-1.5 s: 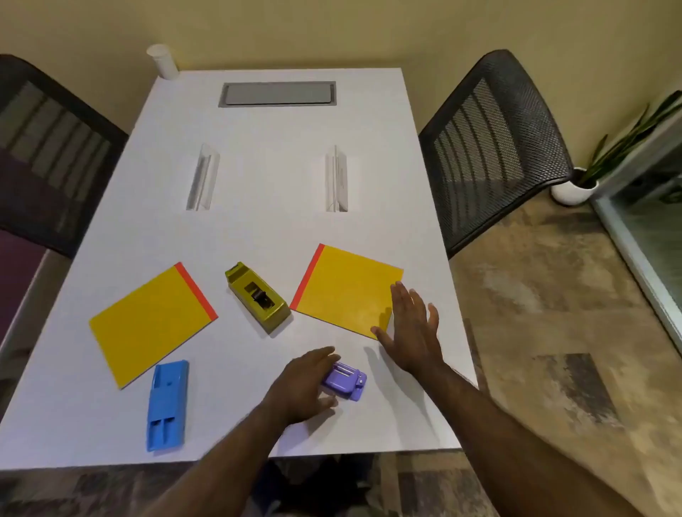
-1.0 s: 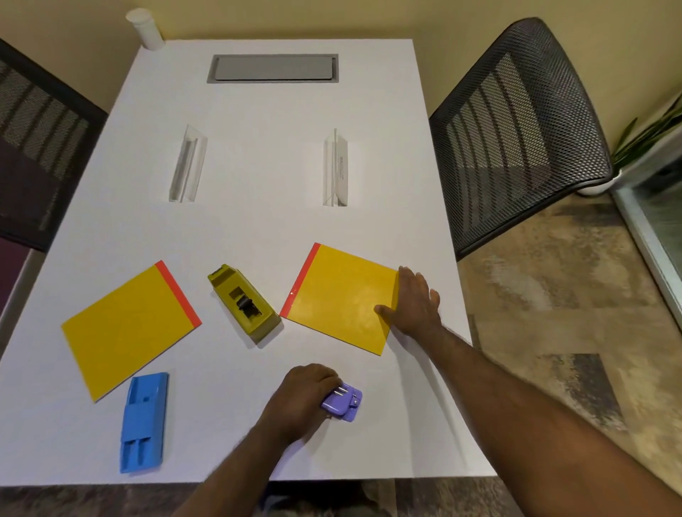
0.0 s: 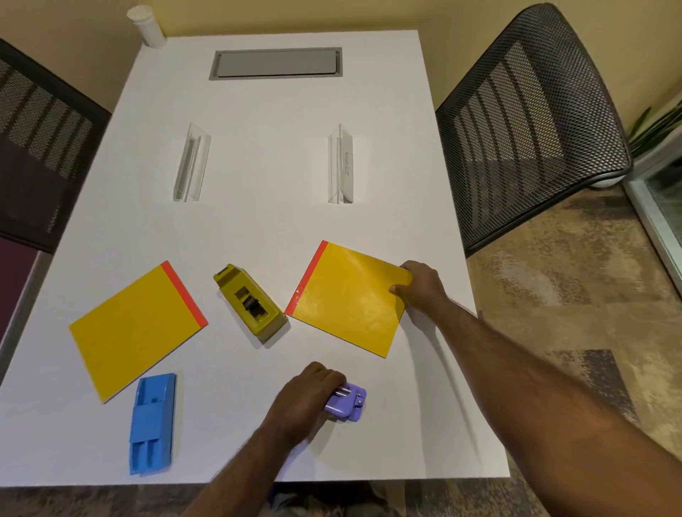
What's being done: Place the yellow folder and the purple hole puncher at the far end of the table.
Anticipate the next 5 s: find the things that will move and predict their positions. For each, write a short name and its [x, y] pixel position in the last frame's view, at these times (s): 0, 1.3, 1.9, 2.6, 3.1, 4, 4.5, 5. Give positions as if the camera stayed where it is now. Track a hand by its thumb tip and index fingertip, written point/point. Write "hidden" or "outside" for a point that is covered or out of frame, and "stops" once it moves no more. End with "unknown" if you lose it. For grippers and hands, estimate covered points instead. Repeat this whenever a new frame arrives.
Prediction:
yellow folder with red strip: [350, 296] [428, 361] outside outside outside outside outside outside
purple hole puncher: [345, 402] [277, 386] outside outside outside outside outside outside
left hand: [347, 402]/[348, 383] [296, 387]/[291, 380] outside/[499, 437] outside outside outside outside outside
right hand: [391, 289]/[400, 277] [497, 422]/[493, 378] outside outside outside outside outside outside

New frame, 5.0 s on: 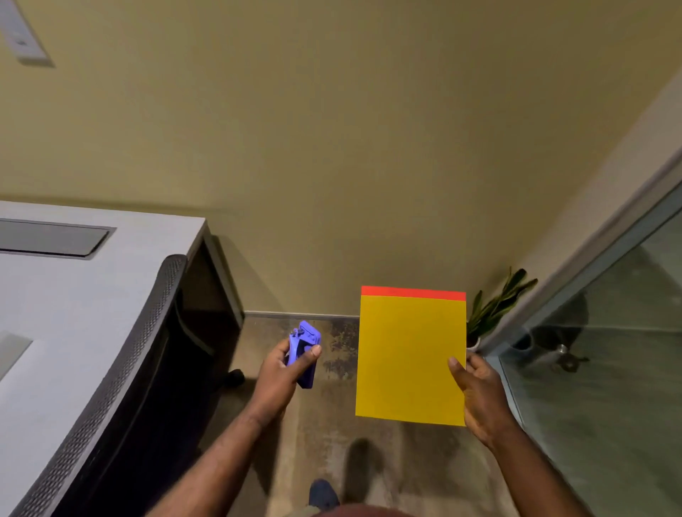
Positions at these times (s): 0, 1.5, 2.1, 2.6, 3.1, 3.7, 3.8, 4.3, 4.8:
yellow folder with red strip: [411, 355] [182, 202] [98, 211] [83, 228] [86, 233] [82, 223] stops
purple hole puncher: [305, 353] [66, 188] [29, 215] [51, 236] [50, 234] [51, 242] [53, 243] [58, 244] [63, 239]
left hand: [321, 346]/[315, 345] [74, 184]/[71, 198] [42, 216]/[37, 223] [67, 240]/[56, 241] [67, 236]/[57, 240] [64, 246]/[56, 247] [66, 247]/[56, 249] [75, 247]/[64, 248] [76, 240]/[64, 245]
right hand: [446, 357]/[439, 342] [197, 178]/[191, 178] [109, 186]/[103, 186] [88, 203]/[90, 206] [88, 213]/[92, 205] [102, 251]/[79, 247] [102, 252]/[80, 250] [101, 246]/[79, 245] [88, 242]/[62, 230]

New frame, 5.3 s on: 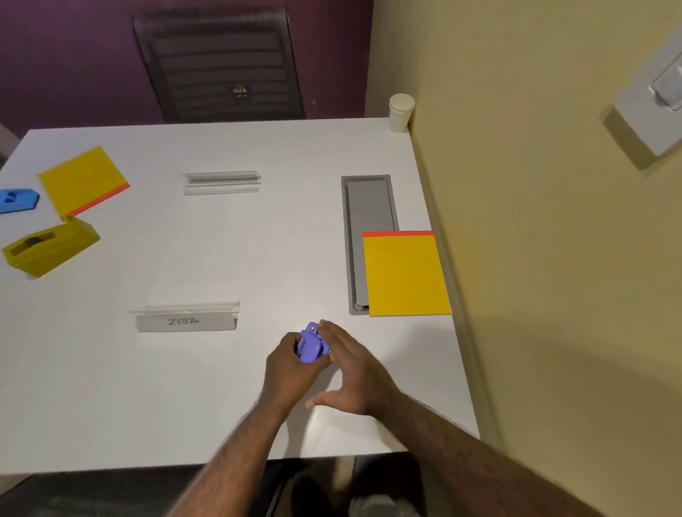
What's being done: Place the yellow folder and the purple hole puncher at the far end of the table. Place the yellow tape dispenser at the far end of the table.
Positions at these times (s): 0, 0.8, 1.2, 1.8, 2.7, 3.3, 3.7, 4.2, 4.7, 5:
purple hole puncher: [311, 343] [386, 345] [421, 332] [424, 328] stops
left hand: [329, 356]/[314, 346] [345, 353]/[325, 331] [321, 400]/[304, 354] [312, 405]/[302, 357] [315, 400]/[302, 354] [111, 432]/[61, 382] outside unknown
right hand: [308, 399]/[322, 325] [365, 364]/[408, 326] [398, 342]/[447, 321] [400, 333]/[452, 324] [383, 334]/[436, 314] [172, 382]/[196, 326] outside unknown

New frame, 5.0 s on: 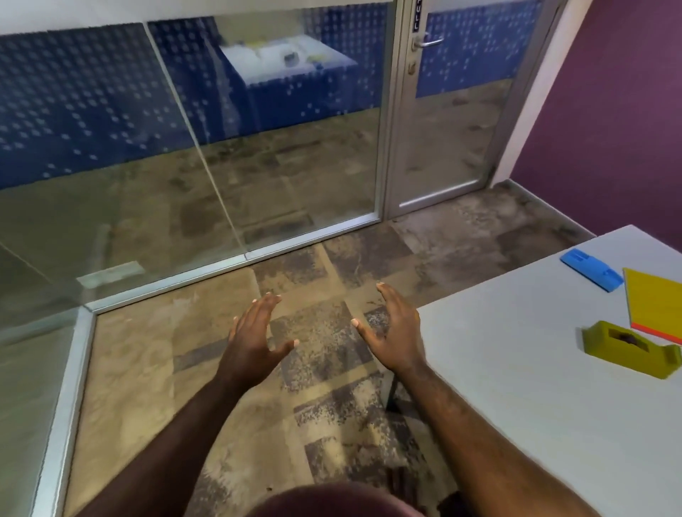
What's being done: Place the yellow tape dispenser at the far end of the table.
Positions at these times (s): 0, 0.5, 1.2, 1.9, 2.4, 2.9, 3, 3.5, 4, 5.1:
yellow tape dispenser: [630, 349] [630, 349] [630, 349] [617, 353] [614, 356] [593, 349] [587, 348] [625, 404] outside hidden
left hand: [296, 340]/[277, 296] [373, 278]/[373, 244] [527, 298]/[542, 274] [611, 343]/[612, 319] [613, 348]/[617, 331] [576, 332]/[593, 310] [566, 330]/[588, 306] [560, 366]/[610, 339] outside unknown
right hand: [356, 320]/[379, 285] [419, 290]/[449, 276] [589, 330]/[630, 347] [672, 353]/outside [679, 356]/[670, 366] [656, 356]/[650, 364] [650, 356]/[646, 364] outside unknown

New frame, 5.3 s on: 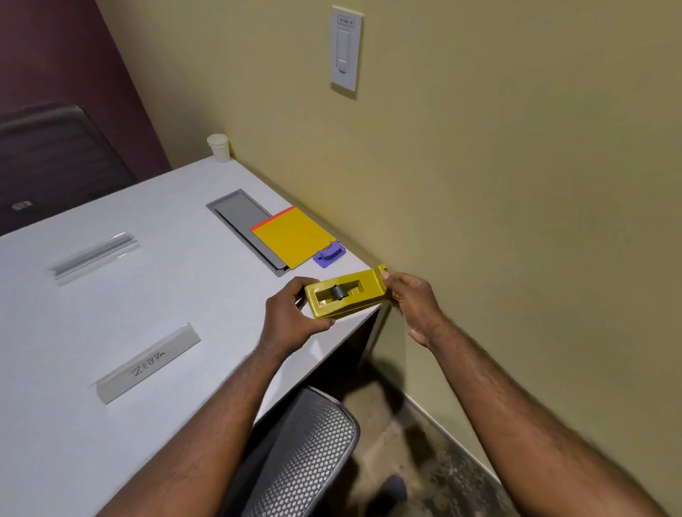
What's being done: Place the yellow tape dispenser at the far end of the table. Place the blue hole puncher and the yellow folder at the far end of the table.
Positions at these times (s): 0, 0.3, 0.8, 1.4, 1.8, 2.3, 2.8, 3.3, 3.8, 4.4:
yellow tape dispenser: [347, 292] [347, 274] [347, 264] [341, 263] [340, 265] [340, 262] [336, 268] stops
left hand: [334, 323]/[320, 286] [339, 299]/[325, 271] [347, 282]/[330, 263] [342, 279]/[323, 263] [341, 280]/[322, 264] [342, 275]/[320, 259] [302, 277]/[276, 256] [162, 382]/[121, 362] unknown
right hand: [381, 275]/[376, 282] [374, 258]/[367, 266] [367, 252]/[360, 254] [361, 251]/[352, 253] [360, 251]/[351, 253] [358, 251]/[353, 250] [329, 242]/[325, 228] [222, 309]/[210, 293] outside unknown

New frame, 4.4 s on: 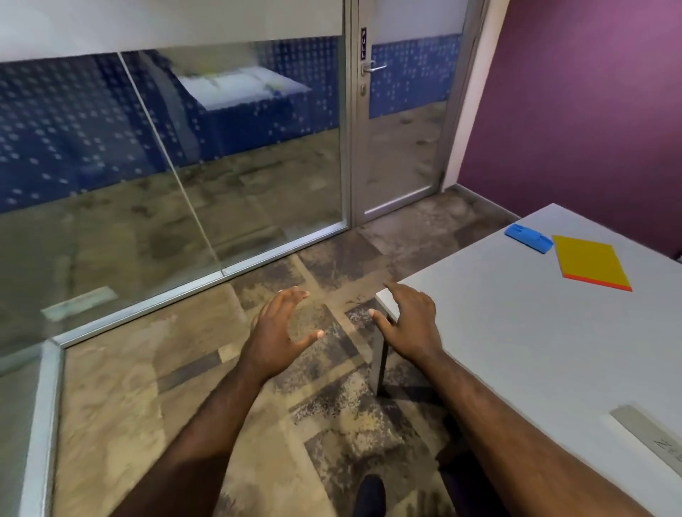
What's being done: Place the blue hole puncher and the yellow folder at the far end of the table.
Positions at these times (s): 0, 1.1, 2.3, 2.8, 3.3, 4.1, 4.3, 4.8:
left hand: [324, 328]/[308, 290] [316, 212]/[314, 198] [449, 173]/[462, 165] [499, 177]/[519, 173] [545, 192]/[568, 191] [583, 241]/[616, 251] [578, 243]/[614, 252] [576, 241]/[619, 250]
right hand: [371, 308]/[383, 282] [350, 219]/[363, 208] [466, 192]/[487, 190] [504, 206]/[525, 214] [529, 218]/[547, 227] [534, 224]/[547, 238] stops

